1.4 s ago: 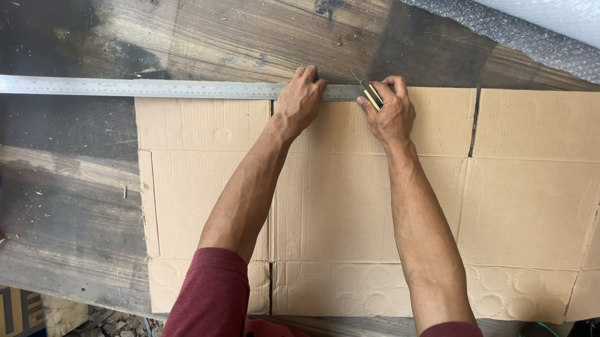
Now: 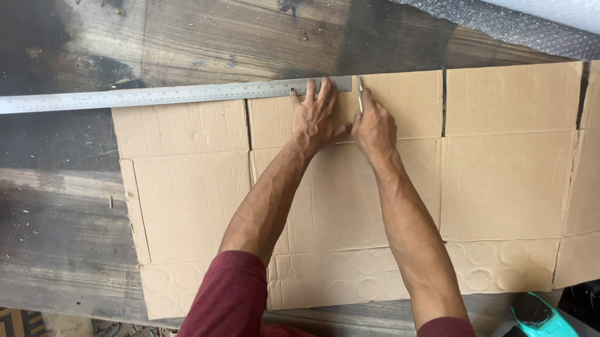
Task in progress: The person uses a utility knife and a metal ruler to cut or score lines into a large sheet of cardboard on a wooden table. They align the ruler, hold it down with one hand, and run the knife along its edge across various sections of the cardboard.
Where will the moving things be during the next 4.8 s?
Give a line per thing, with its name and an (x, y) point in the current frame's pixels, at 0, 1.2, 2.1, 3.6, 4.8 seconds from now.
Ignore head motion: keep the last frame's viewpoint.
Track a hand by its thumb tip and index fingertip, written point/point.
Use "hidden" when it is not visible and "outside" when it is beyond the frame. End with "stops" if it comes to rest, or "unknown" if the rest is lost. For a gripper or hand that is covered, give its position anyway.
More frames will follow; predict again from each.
long metal ruler: (173, 95) (175, 95) (166, 98) (221, 95) (242, 93)
yellow utility knife: (361, 101) (356, 105) (375, 108) (399, 85) (380, 89)
left hand: (347, 125)/(332, 88) (347, 126)/(342, 91) (343, 128)/(337, 90) (314, 102)/(298, 88) (321, 96)/(300, 80)
right hand: (361, 113)/(364, 91) (358, 126)/(355, 103) (371, 117)/(374, 105) (396, 89)/(397, 86) (374, 87)/(387, 74)

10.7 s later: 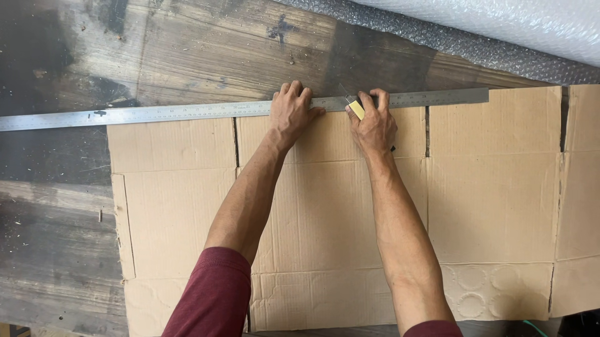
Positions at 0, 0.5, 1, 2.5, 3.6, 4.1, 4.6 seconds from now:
long metal ruler: (242, 110) (242, 108) (242, 108) (244, 106) (259, 111) (254, 124) (254, 123)
yellow utility knife: (357, 110) (358, 109) (357, 109) (359, 104) (402, 109) (395, 114) (458, 113)
left hand: (324, 112)/(307, 98) (323, 111)/(308, 98) (322, 111)/(308, 99) (322, 109)/(310, 99) (319, 115)/(305, 105) (310, 123)/(295, 115) (307, 124)/(298, 111)
right hand: (349, 107)/(359, 95) (349, 107)/(359, 94) (348, 107)/(359, 95) (348, 106)/(363, 95) (394, 114)/(403, 99) (388, 121)/(394, 107) (457, 121)/(458, 101)

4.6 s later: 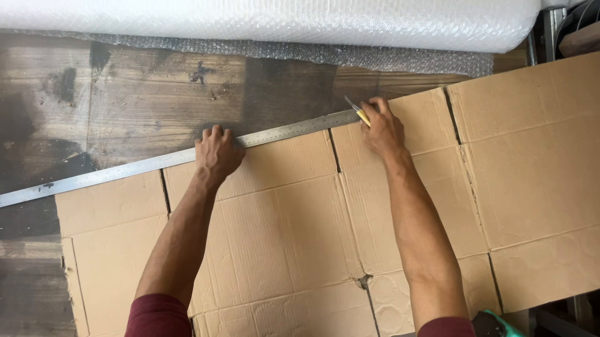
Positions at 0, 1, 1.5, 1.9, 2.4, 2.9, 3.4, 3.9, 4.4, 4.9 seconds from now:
long metal ruler: (178, 157) (211, 149) (213, 148) (212, 147) (213, 148) (212, 147) (209, 149) (171, 159) (143, 185) (199, 210)
yellow utility knife: (363, 117) (385, 107) (387, 117) (388, 117) (388, 121) (390, 123) (397, 135) (380, 142) (305, 175) (330, 206)
left hand: (238, 150)/(228, 140) (353, 120)/(356, 116) (358, 128)/(362, 114) (372, 132)/(363, 112) (374, 132)/(362, 113) (374, 132)/(362, 112) (371, 135)/(362, 112) (282, 143)/(276, 126) (273, 166)/(268, 163) (225, 214)/(214, 204)
right hand: (363, 124)/(361, 107) (377, 110)/(384, 93) (393, 127)/(389, 115) (392, 128)/(388, 116) (394, 131)/(389, 122) (396, 138)/(391, 129) (398, 143)/(399, 131) (382, 152)/(385, 138) (307, 180)/(302, 163) (316, 208)/(334, 205)

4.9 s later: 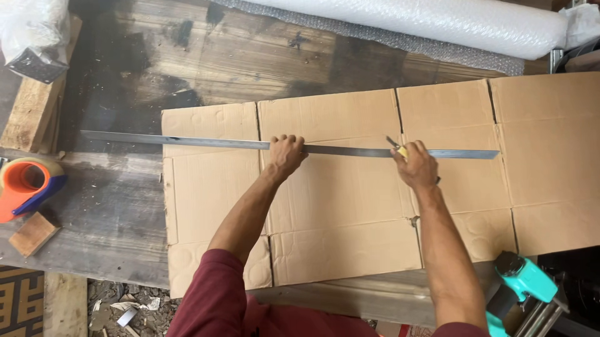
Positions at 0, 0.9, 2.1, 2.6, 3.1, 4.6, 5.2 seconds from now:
long metal ruler: (289, 147) (237, 192) (199, 187) (202, 168) (194, 161) (190, 150) (190, 146)
yellow utility knife: (402, 152) (259, 180) (204, 192) (208, 175) (197, 151) (199, 91) (198, 88)
left hand: (306, 156)/(300, 145) (243, 201)/(233, 199) (180, 222)/(165, 218) (173, 191)/(171, 192) (181, 169)/(169, 167) (196, 126)/(191, 116) (202, 107)/(196, 89)
right hand: (391, 152)/(404, 152) (243, 179)/(270, 153) (198, 207)/(204, 173) (200, 188)/(209, 155) (194, 167)/(198, 136) (193, 95)/(194, 82) (196, 90)/(192, 78)

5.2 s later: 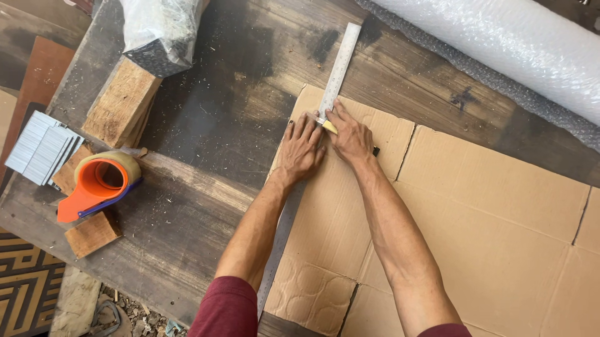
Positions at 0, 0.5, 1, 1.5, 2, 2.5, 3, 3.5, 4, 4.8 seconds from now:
long metal ruler: (295, 192) (297, 191) (300, 184) (299, 183) (299, 184) (299, 185) (298, 188) (290, 208) (264, 285) (249, 325)
yellow utility knife: (329, 126) (354, 107) (345, 96) (347, 96) (347, 94) (349, 91) (344, 100) (332, 153) (297, 250) (286, 278)
left hand: (324, 148)/(323, 124) (325, 149)/(324, 126) (322, 148)/(324, 126) (321, 148)/(324, 126) (321, 148)/(323, 124) (321, 148)/(323, 125) (321, 149)/(324, 126) (313, 179)/(308, 152) (269, 280)/(263, 264) (262, 323)/(254, 298)
right hand: (327, 129)/(325, 112) (347, 109)/(350, 89) (342, 98)/(339, 83) (343, 99)/(340, 85) (339, 98)/(340, 81) (341, 93)/(340, 80) (342, 102)/(340, 89) (332, 157)/(328, 139) (294, 251)/(291, 230) (278, 283)/(275, 259)

